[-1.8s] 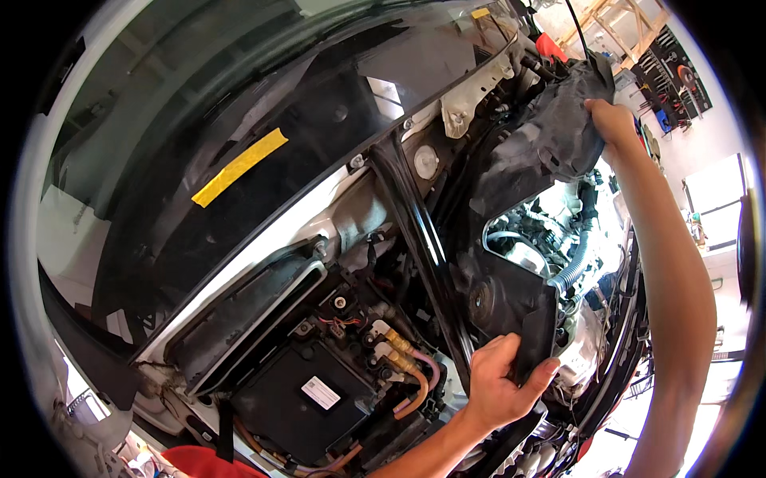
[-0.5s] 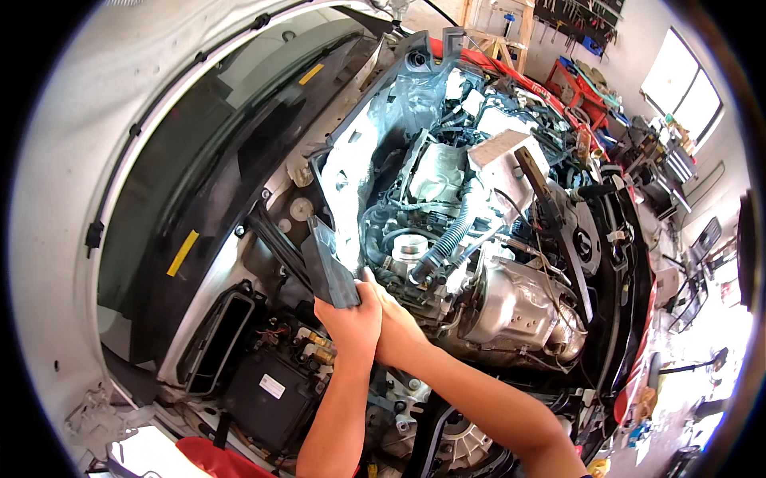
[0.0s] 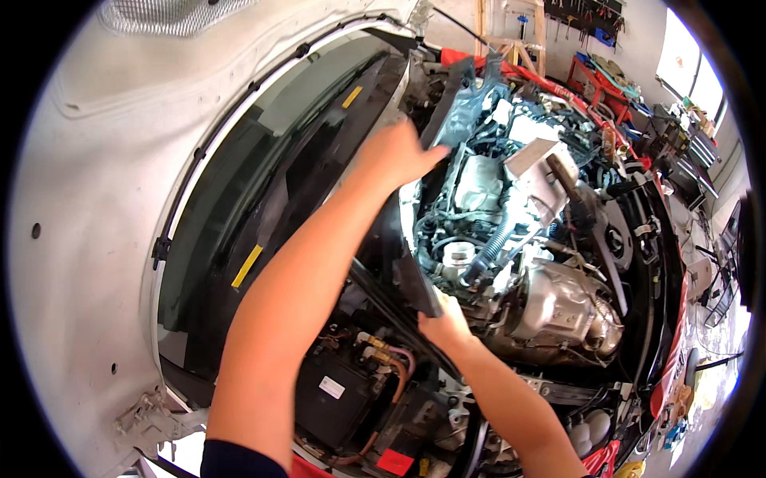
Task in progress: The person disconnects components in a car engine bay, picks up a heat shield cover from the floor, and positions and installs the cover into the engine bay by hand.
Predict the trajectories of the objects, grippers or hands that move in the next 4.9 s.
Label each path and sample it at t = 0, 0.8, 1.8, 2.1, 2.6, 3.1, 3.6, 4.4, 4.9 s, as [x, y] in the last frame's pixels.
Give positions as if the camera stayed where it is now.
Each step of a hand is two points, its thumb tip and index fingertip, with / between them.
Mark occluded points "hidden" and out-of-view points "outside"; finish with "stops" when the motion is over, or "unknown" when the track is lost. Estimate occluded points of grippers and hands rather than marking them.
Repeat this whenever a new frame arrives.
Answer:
black and silver heat shield cover: [414, 191] [387, 183] [394, 188] [394, 200] [394, 207] [422, 203] [429, 208] [460, 209] [425, 201]
left hand: [434, 156]/[400, 140] [384, 150]/[382, 141] [372, 151]/[376, 139] [406, 149]/[396, 141] [373, 239]/[374, 230] [434, 295]/[424, 271] [449, 297]/[435, 265] [462, 295]/[433, 258] [445, 299]/[419, 259]
right hand: [422, 315]/[417, 287] [414, 321]/[402, 292] [409, 324]/[399, 295] [421, 333]/[415, 305] [451, 323]/[446, 308] [461, 340]/[457, 311] [448, 336]/[447, 309] [513, 380]/[541, 368] [527, 313]/[544, 292]

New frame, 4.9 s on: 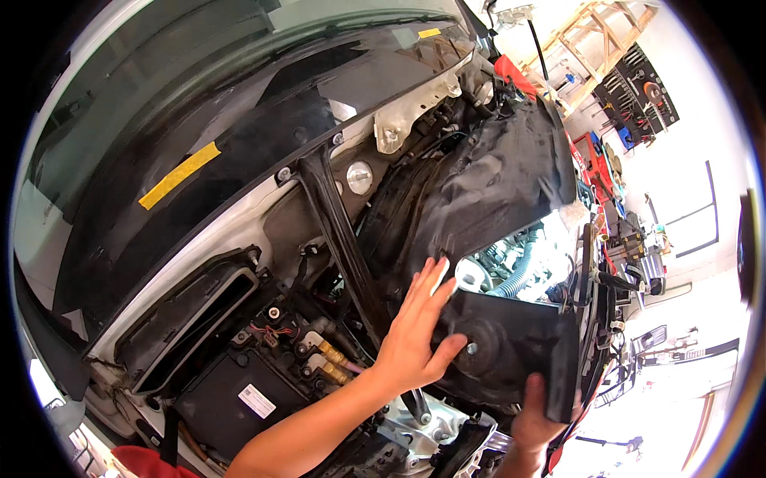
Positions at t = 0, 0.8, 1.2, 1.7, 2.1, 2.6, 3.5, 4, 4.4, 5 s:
black and silver heat shield cover: [485, 203] [469, 203] [497, 235] [486, 238] [494, 223] [473, 199] [435, 187] [428, 183] [437, 197] [422, 193]
left hand: [473, 340]/[452, 274] [453, 321]/[434, 253] [483, 323]/[437, 269] [494, 335]/[460, 267] [492, 325]/[457, 262] [465, 291]/[427, 243] [423, 296]/[439, 261] [421, 284]/[429, 258] [442, 311]/[447, 279] [494, 332]/[474, 276]
right hand: [538, 377]/[561, 362] [599, 343]/[616, 325] [545, 405]/[579, 383] [596, 377]/[612, 352] [577, 237]/[582, 218] [597, 165]/[580, 149] [520, 129]/[512, 116] [513, 123]/[501, 113] [541, 156]/[531, 144] [510, 155]/[498, 146]

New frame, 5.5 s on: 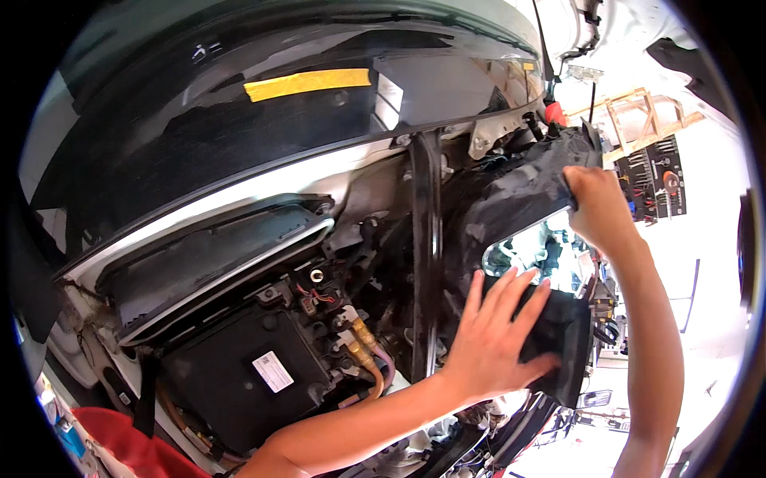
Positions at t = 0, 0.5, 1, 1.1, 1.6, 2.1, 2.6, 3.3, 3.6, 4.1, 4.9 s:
black and silver heat shield cover: [497, 215] [506, 207] [530, 211] [531, 204] [519, 215] [538, 208] [516, 192] [502, 182] [497, 180] [493, 182] [489, 191]
left hand: [543, 358]/[546, 277] [547, 327]/[532, 270] [510, 279]/[481, 281] [499, 261]/[478, 274] [456, 245]/[449, 274] [575, 191]/[558, 140] [565, 149]/[561, 125] [567, 141]/[562, 123] [562, 138]/[558, 113] stops
right hand: [580, 202]/[574, 189] [557, 192]/[578, 167] [522, 194]/[557, 174] [521, 186]/[552, 166] [514, 195]/[543, 171] [521, 210]/[561, 203] [432, 228]/[431, 221] [455, 249]/[444, 234] [455, 250]/[448, 243] [441, 253]/[439, 233] [433, 251]/[431, 236]

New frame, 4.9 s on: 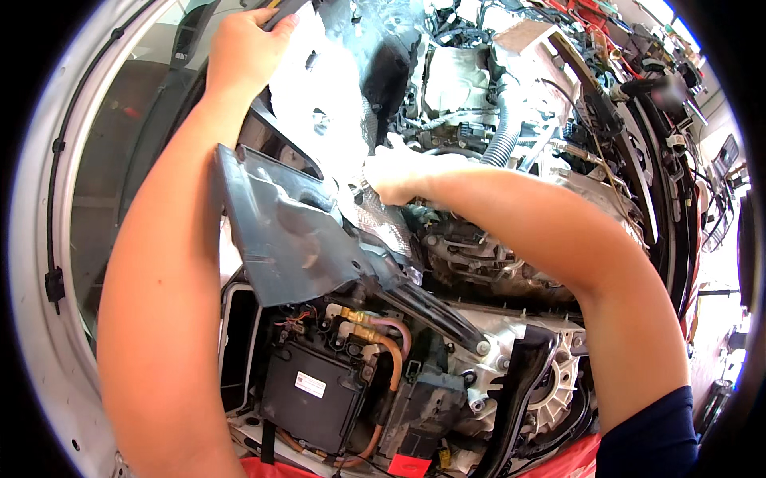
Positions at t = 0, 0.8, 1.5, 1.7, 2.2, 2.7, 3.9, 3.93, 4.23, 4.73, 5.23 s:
black and silver heat shield cover: [335, 119] [334, 180] [369, 121] [382, 117] [414, 139] [405, 152] [366, 84] [363, 84] [338, 86] [323, 84] [335, 101]
left hand: [295, 20]/[280, 16] outside/[326, 27] [305, 220]/[299, 216] [287, 222]/[287, 219] [283, 220]/[282, 218] [284, 217]/[280, 215] [366, 31]/[324, 24] [362, 35]/[325, 29] [314, 42]/[286, 38] [305, 37]/[278, 35] [298, 34]/[276, 29]
right hand: [386, 191]/[379, 180] [397, 289]/[404, 247] [472, 229]/[487, 196] [483, 213]/[504, 182] [489, 201]/[492, 171] [472, 220]/[479, 181] [392, 294]/[367, 247] [392, 295]/[367, 248] [391, 304]/[366, 259] [381, 285]/[355, 241] [426, 255]/[421, 266]

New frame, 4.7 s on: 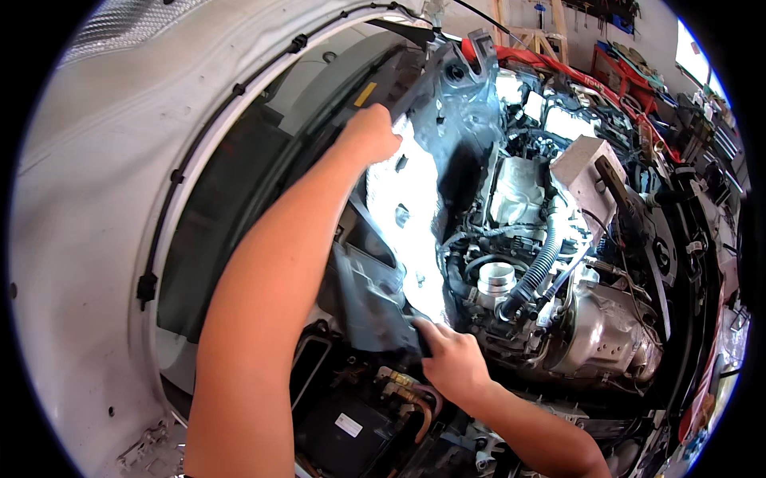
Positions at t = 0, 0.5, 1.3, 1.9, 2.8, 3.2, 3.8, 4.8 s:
black and silver heat shield cover: [413, 191] [416, 198] [415, 200] [413, 196] [410, 205] [417, 209] [431, 221] [440, 228]
left hand: [401, 139]/[377, 129] [393, 132]/[374, 119] [397, 137]/[378, 123] [384, 138]/[370, 125] [376, 134]/[363, 119] [393, 143]/[373, 128] [412, 148]/[394, 138] [448, 168]/[440, 157]
right hand: [429, 359]/[417, 323] [468, 339]/[462, 346] [451, 325]/[448, 332] [451, 331]/[453, 340] [456, 339]/[454, 353] [459, 339]/[461, 350] [484, 361]/[486, 327] [465, 377]/[466, 356]

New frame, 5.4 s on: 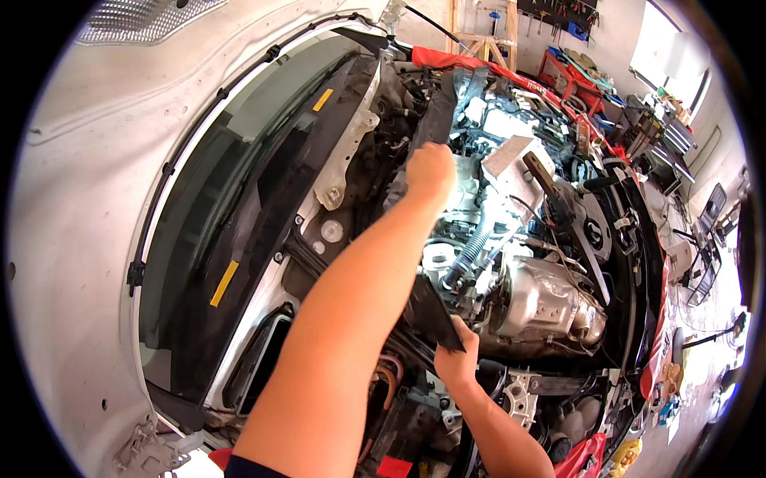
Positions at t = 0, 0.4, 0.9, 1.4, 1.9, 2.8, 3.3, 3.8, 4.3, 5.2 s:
black and silver heat shield cover: [401, 191] [408, 205] [396, 219] [408, 226] [356, 222] [359, 219] [354, 212] [343, 226] [343, 220] [364, 190]
left hand: [440, 167]/[432, 161] [378, 263]/[378, 253] [448, 303]/[425, 279] [459, 304]/[433, 286] [463, 354]/[382, 293] [433, 318]/[378, 288] [430, 316]/[370, 285] [429, 324]/[366, 288] [431, 307]/[367, 281] [381, 108]/[354, 111]
right hand: [442, 338]/[436, 320] [463, 351]/[461, 328] [414, 212]/[414, 197] [469, 222]/[421, 193] [397, 146]/[381, 157] [381, 136]/[371, 136] [366, 143]/[370, 112] [337, 154]/[352, 118] [331, 156]/[347, 118] [336, 175]/[345, 132]

